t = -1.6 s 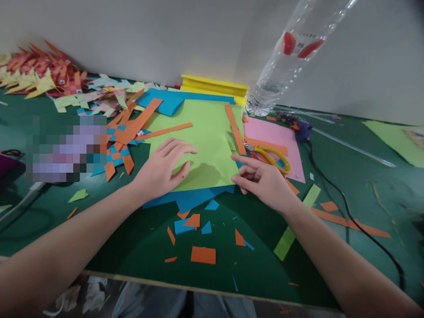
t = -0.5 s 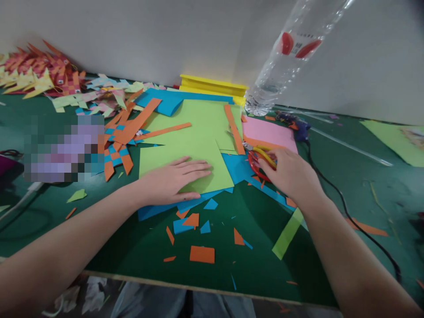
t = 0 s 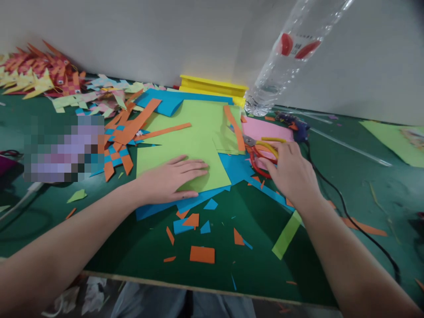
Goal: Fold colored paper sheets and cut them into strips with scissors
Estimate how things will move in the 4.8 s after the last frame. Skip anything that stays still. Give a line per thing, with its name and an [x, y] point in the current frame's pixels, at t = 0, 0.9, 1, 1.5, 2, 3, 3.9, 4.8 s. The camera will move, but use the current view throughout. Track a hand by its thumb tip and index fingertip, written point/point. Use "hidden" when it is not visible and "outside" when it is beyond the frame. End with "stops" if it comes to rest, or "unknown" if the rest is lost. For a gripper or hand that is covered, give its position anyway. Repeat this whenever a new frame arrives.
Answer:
scissors with red and yellow handles: [257, 149] [283, 137] [285, 136] [296, 137] [290, 149] [285, 146] [259, 160] [262, 179]
light green paper sheet: [181, 167] [175, 169] stops
long orange paper strip: [235, 129] [289, 106] [285, 117] [288, 121] [280, 140] [278, 156] stops
left hand: [200, 197]/[209, 173] [198, 187]/[204, 174] stops
right hand: [261, 159]/[266, 145] [276, 140]/[278, 148] [280, 138]/[282, 148] [311, 127]/[275, 144] [301, 130]/[274, 151] [280, 136]/[261, 154] [256, 171]/[260, 153] [274, 189]/[258, 172]

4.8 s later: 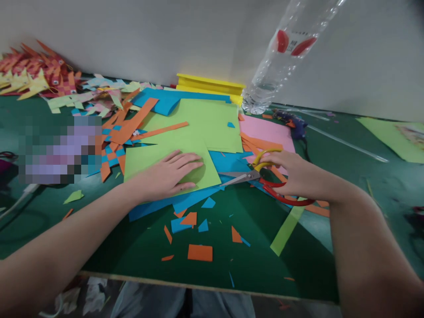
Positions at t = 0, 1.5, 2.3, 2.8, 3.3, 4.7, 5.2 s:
scissors with red and yellow handles: [260, 177] [248, 184] [249, 187] [244, 187] [239, 189] [234, 192] [238, 188]
left hand: [197, 186]/[204, 167] [195, 183]/[209, 176] [197, 187]/[209, 174] [194, 181]/[208, 174] [192, 179]/[208, 174] [194, 173]/[201, 157] [192, 176]/[198, 156]
right hand: [271, 186]/[255, 170] [254, 192]/[242, 176] [256, 194]/[245, 175] [250, 198]/[240, 179] [248, 200]/[238, 180] [241, 202]/[232, 183] [245, 200]/[236, 182]

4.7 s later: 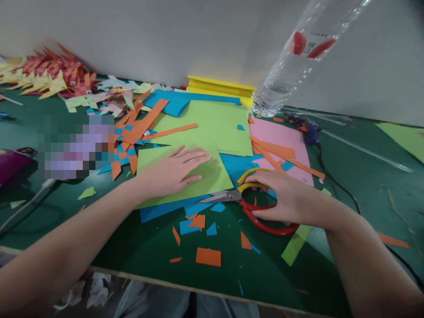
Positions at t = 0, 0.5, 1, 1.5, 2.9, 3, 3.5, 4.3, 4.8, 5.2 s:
scissors with red and yellow handles: [244, 197] [248, 194] [244, 192] [244, 193] [237, 200] [235, 201] [231, 203] [223, 207] [220, 210] [215, 211]
right hand: [252, 208]/[242, 188] [256, 206]/[246, 187] [252, 203]/[244, 183] [252, 205]/[242, 185] [246, 213]/[237, 191] [246, 213]/[237, 191] [240, 216]/[233, 194] [232, 221]/[224, 197] [229, 222]/[222, 198] [225, 223]/[221, 200]

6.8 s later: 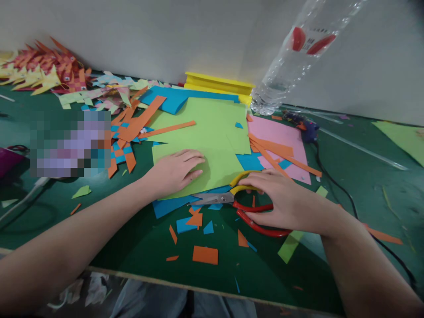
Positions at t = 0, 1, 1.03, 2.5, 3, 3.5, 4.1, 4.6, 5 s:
scissors with red and yellow handles: [237, 200] [225, 201] [225, 201] [216, 205] [216, 205] [216, 205] [216, 206] [216, 207] [208, 209]
left hand: [202, 170]/[204, 163] [207, 172]/[210, 156] [206, 172]/[210, 156] [208, 176]/[209, 163] stops
right hand: [247, 210]/[238, 191] [234, 213]/[227, 193] [235, 213]/[228, 193] [222, 220]/[223, 196] [223, 219]/[224, 196] [222, 221]/[223, 197] [223, 220]/[223, 197] [224, 219]/[220, 195] [215, 224]/[215, 199]

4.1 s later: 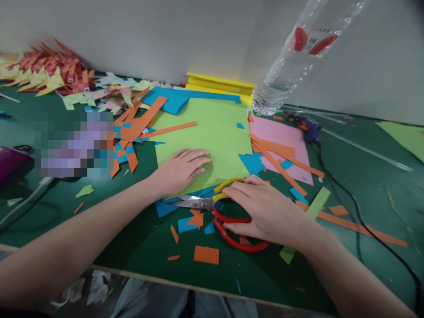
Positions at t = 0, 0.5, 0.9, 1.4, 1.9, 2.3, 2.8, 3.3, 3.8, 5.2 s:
scissors with red and yellow handles: [217, 206] [217, 207] [209, 209] [208, 216] [263, 152] [269, 149] [268, 150] stops
light green paper sheet: [200, 164] [200, 164] [200, 165] [200, 164] [201, 164] [200, 161] [196, 152] [199, 152] [197, 112] [189, 161]
left hand: [205, 168]/[210, 162] [204, 169]/[210, 163] [205, 169]/[211, 163] [204, 167]/[210, 160] [192, 155]/[194, 144] [204, 189]/[207, 164] [195, 172]/[190, 175] [193, 158]/[186, 158] [163, 126]/[159, 136] [183, 139]/[200, 155]
right hand: [224, 220]/[224, 197] [225, 219]/[221, 196] [216, 224]/[216, 199] [215, 226]/[213, 205] [261, 162]/[267, 146] [265, 160]/[276, 146] [269, 157]/[275, 139] [255, 151]/[259, 133] [230, 146]/[234, 130] [205, 176]/[199, 154]

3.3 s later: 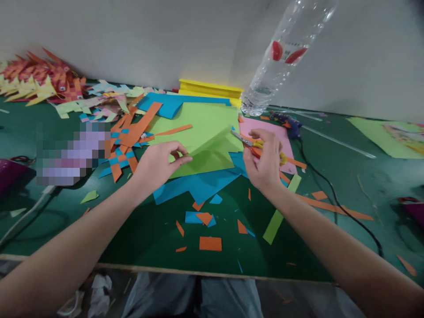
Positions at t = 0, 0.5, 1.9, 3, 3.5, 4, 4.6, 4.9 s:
light green paper sheet: [197, 152] [194, 116] [189, 161] [206, 135] [222, 126] [226, 123] [222, 125] [211, 131]
left hand: [193, 158]/[186, 158] [164, 130]/[161, 139] [183, 142]/[198, 155] [201, 158]/[204, 152] [188, 150]/[191, 159] [191, 152]/[193, 164] [203, 167]/[197, 176] [200, 162]/[195, 170]
right hand: [246, 149]/[249, 133] [225, 145]/[227, 131] [205, 173]/[197, 154] [197, 178]/[199, 170] [209, 161]/[205, 158] [210, 160]/[206, 158] [212, 158]/[209, 159] [212, 158]/[211, 165]

